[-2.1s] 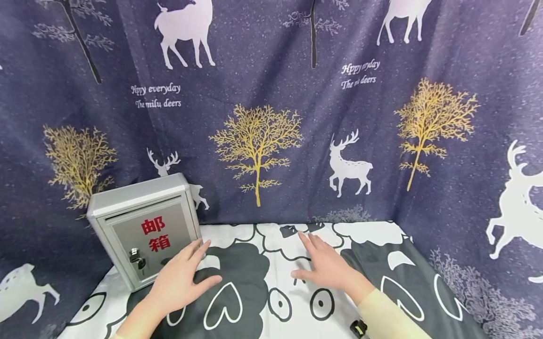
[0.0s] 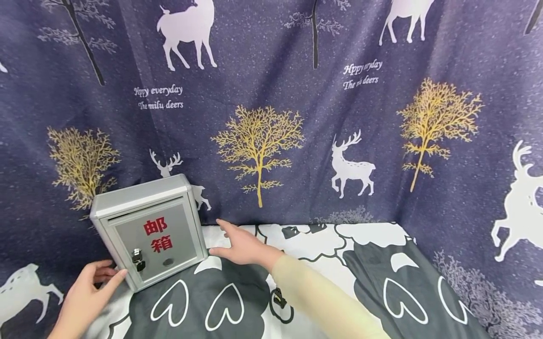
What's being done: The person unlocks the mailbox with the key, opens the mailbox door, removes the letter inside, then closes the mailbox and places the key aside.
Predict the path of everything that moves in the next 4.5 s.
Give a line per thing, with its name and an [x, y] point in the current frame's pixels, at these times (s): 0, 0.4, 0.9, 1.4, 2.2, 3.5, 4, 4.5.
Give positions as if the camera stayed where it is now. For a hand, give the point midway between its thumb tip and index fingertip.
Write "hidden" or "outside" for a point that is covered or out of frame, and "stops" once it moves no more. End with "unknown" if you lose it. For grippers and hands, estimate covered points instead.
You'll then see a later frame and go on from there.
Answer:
silver metal mailbox: [150, 233] [150, 233] [150, 232] [150, 232] [150, 232] [186, 226] [210, 222] [233, 222]
left hand: [115, 266] [113, 254] [112, 252] [112, 252] [112, 253] [150, 242] [174, 238] [195, 234]
right hand: [211, 235] [202, 232] [195, 229] [195, 223] [194, 218] [229, 218] [252, 218] [272, 220]

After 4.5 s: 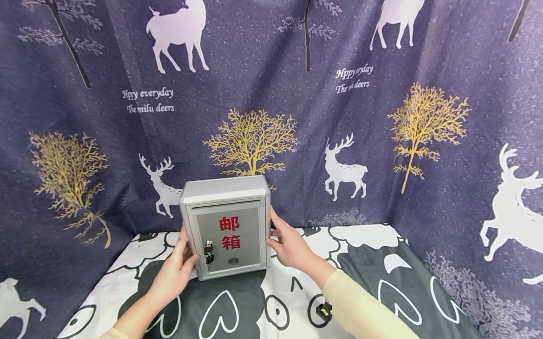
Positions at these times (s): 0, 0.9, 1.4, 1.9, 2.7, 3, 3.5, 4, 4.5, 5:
silver metal mailbox: [227, 227] [262, 228] [275, 227] [280, 226] stops
left hand: [188, 240] [224, 236] [236, 234] [243, 233] stops
right hand: [266, 224] [298, 229] [311, 230] [317, 230] [317, 230] [317, 230] [319, 227] [319, 227] [305, 238] [287, 249]

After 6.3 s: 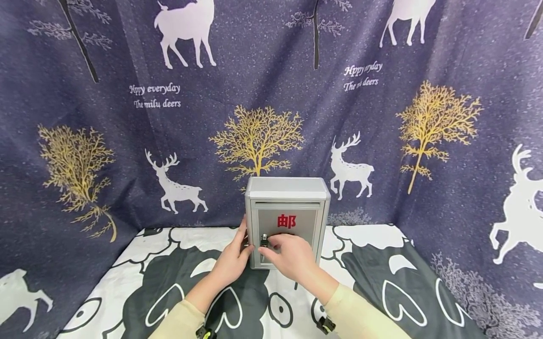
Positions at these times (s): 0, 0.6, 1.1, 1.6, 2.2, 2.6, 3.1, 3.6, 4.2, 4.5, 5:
black-headed keys: [264, 245] [264, 244] [264, 243] [264, 243] [265, 246] [265, 253] [264, 254] [264, 255] [265, 259] [266, 262] [270, 268]
right hand: [262, 249] [261, 247] [262, 245] [262, 246] [261, 247] [260, 245] [260, 245] [260, 246] [260, 251] [260, 254] [263, 261]

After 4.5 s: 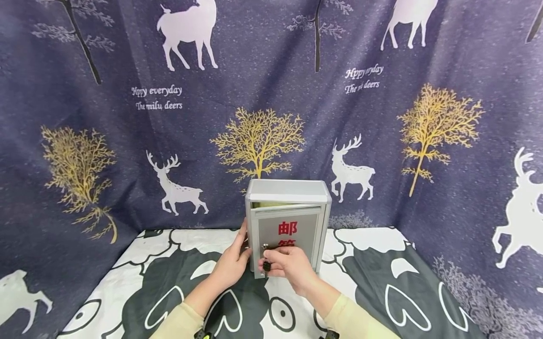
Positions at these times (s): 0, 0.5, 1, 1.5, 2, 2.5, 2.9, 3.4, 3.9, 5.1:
black-headed keys: [266, 265] [270, 271] [276, 277] [284, 285] [292, 290] [302, 294] [311, 297] [318, 299] [325, 301] [332, 301]
left hand: [247, 234] [247, 234] [247, 234] [248, 234] [247, 234] [248, 234] [248, 234] [248, 234] [247, 234] [238, 226]
right hand: [261, 256] [264, 263] [269, 272] [276, 280] [286, 288] [297, 292] [306, 296] [314, 298] [321, 299] [330, 299]

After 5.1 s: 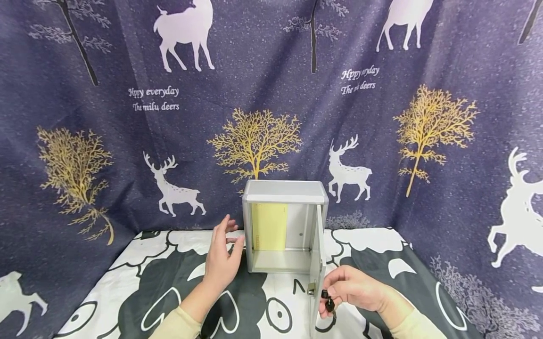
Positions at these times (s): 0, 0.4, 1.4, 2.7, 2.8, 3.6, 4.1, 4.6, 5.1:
left hand: [235, 226] [249, 237] [268, 234] [269, 226] stops

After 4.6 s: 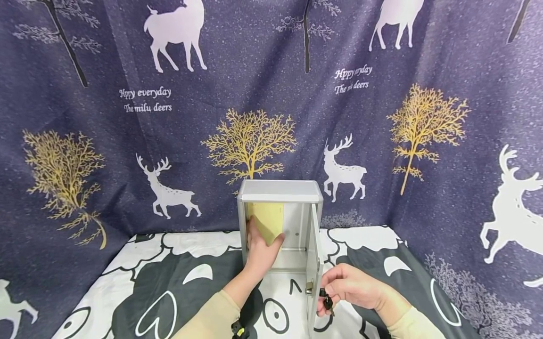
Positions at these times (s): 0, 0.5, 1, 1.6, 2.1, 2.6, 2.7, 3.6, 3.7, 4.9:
left hand: [265, 226] [266, 226] [265, 226] [263, 220] [262, 220] [263, 224] [264, 226] [263, 237] [263, 237] [263, 232]

